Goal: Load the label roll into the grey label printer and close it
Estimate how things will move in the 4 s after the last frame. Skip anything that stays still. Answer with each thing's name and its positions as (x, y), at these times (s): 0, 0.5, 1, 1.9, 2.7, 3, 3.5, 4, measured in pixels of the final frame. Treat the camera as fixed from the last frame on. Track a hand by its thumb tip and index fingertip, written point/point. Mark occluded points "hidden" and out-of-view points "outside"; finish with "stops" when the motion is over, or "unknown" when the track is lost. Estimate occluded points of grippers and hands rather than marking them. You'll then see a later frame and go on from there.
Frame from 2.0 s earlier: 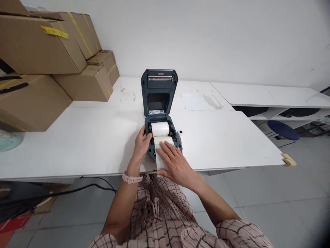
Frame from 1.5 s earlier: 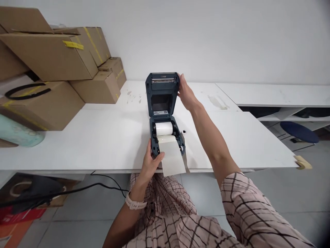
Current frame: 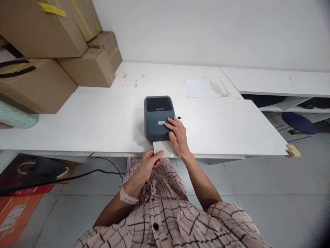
grey label printer with hinged lid: (159, 119) (158, 118) (159, 117) (157, 101) stops
large wide white label roll: (157, 113) (157, 113) (157, 113) (157, 113) (179, 93) (183, 95) (177, 99) (177, 99)
left hand: (164, 151)/(159, 159) (150, 146)/(150, 149) (149, 138)/(142, 125) (147, 120)/(145, 110) stops
right hand: (170, 133)/(164, 125) (160, 132)/(161, 124) (167, 137)/(167, 124) (158, 68)/(166, 47) (176, 96)/(175, 81) (178, 90)/(186, 84) (182, 115)/(183, 109) (173, 126)/(170, 121)

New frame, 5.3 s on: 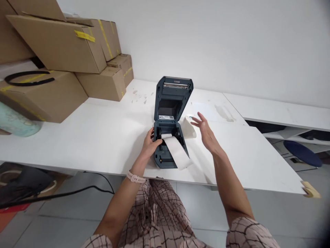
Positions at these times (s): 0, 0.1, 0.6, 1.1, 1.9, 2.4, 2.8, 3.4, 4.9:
grey label printer with hinged lid: (170, 123) (170, 123) (170, 123) (170, 123) (172, 130) (169, 141) (170, 142) (171, 123) (171, 123)
left hand: (162, 140)/(156, 127) (162, 140)/(156, 127) (162, 140)/(156, 127) (164, 139)/(156, 127) (156, 153)/(147, 140) (168, 149)/(158, 135) (161, 164)/(155, 161) (167, 173)/(165, 185) (158, 141)/(156, 121)
right hand: (200, 126)/(194, 117) (201, 123)/(193, 118) (172, 146)/(167, 143) (164, 161)/(160, 153) (203, 103)/(189, 95) (186, 149)/(178, 143) (186, 149)/(181, 144) (177, 157)/(179, 144) (167, 140)/(162, 139)

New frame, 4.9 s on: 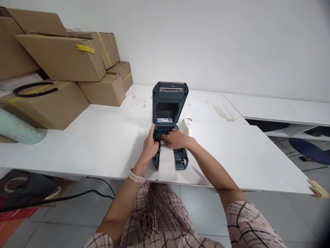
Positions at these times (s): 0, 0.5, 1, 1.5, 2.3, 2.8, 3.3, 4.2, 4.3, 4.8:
grey label printer with hinged lid: (169, 126) (169, 126) (169, 126) (169, 126) (169, 126) (169, 126) (167, 125) (168, 143) stops
large wide white label roll: (188, 124) (188, 124) (188, 124) (189, 120) (166, 137) stops
small narrow white label roll: (166, 141) (208, 140) (198, 144) stops
left hand: (157, 143)/(154, 124) (157, 142)/(155, 124) (158, 142)/(154, 124) (157, 142)/(151, 124) (158, 140)/(153, 126) (160, 141)/(153, 127) (169, 158)/(152, 142) (164, 152)/(156, 139) (165, 152)/(158, 139) (175, 182)/(169, 190)
right hand: (166, 142)/(161, 141) (205, 144)/(201, 137) (197, 132)/(196, 120) (185, 125)/(180, 118) (160, 171)/(159, 151) (158, 178)/(159, 154) (191, 79)/(179, 79) (182, 150)/(184, 141) stops

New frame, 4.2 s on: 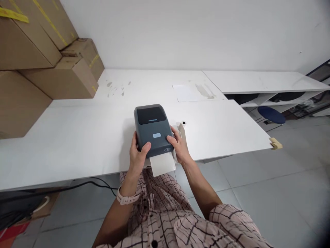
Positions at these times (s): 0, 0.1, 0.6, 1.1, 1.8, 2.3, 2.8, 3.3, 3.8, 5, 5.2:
grey label printer with hinged lid: (153, 130) (153, 130) (154, 131) (154, 132) (154, 132) (154, 131) (151, 119) (149, 111) stops
large wide white label roll: (151, 125) (151, 125) (151, 125) (151, 125) (151, 125) (151, 125) (151, 125) (151, 125) (159, 119) (172, 111) (172, 111)
small narrow white label roll: (183, 125) (183, 125) (183, 125) (183, 125) (183, 125) (183, 125) hidden hidden hidden (164, 118) (150, 129)
left hand: (149, 140)/(140, 128) (149, 139)/(141, 127) (163, 166)/(159, 174) (137, 156)/(135, 147) (142, 146)/(132, 130) unknown
right hand: (167, 134)/(169, 125) (167, 134)/(170, 124) (167, 135)/(167, 125) (153, 148)/(147, 140) (178, 132)/(174, 117) (171, 143)/(172, 128) (163, 103)/(173, 80) (148, 99)/(147, 82) (160, 129)/(146, 105) (167, 125)/(157, 116) (151, 131)/(142, 126)

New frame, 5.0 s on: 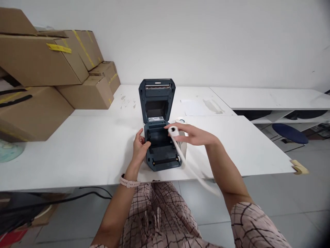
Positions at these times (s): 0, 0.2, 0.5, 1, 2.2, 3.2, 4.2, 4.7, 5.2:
grey label printer with hinged lid: (159, 124) (159, 124) (159, 124) (159, 124) (159, 124) (162, 143) (163, 144) (161, 143) (163, 139)
small narrow white label roll: (173, 132) (158, 141) (159, 143) stops
left hand: (150, 142)/(143, 129) (150, 142)/(143, 129) (152, 141)/(141, 129) (154, 141)/(144, 128) (155, 144)/(146, 132) (155, 152)/(148, 141) (169, 174)/(163, 187) (166, 173)/(158, 186) (142, 147)/(140, 142)
right hand: (176, 140)/(166, 130) (159, 143)/(150, 138) (166, 156)/(155, 153) (169, 179)/(157, 162) (182, 80)/(172, 77) (174, 153)/(179, 139) (173, 151)/(180, 134) (166, 145)/(174, 125) (189, 137)/(187, 120)

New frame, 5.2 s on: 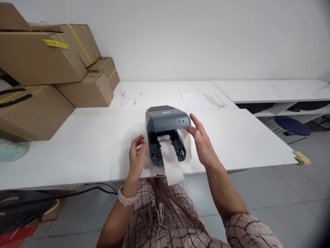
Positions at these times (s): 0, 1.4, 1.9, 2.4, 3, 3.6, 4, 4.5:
grey label printer with hinged lid: (166, 134) (162, 120) stops
large wide white label roll: (183, 120) (183, 120) (183, 120) (187, 111) (160, 132) stops
small narrow white label roll: (163, 138) (211, 128) (195, 131) (195, 131) (195, 131) (195, 131) (195, 131) hidden
right hand: (193, 130)/(190, 114) (213, 132)/(206, 117) (198, 126)/(196, 113) (184, 110)/(181, 102) (158, 140)/(153, 129) (165, 171)/(158, 149) (164, 174)/(158, 150) (173, 139)/(165, 123)

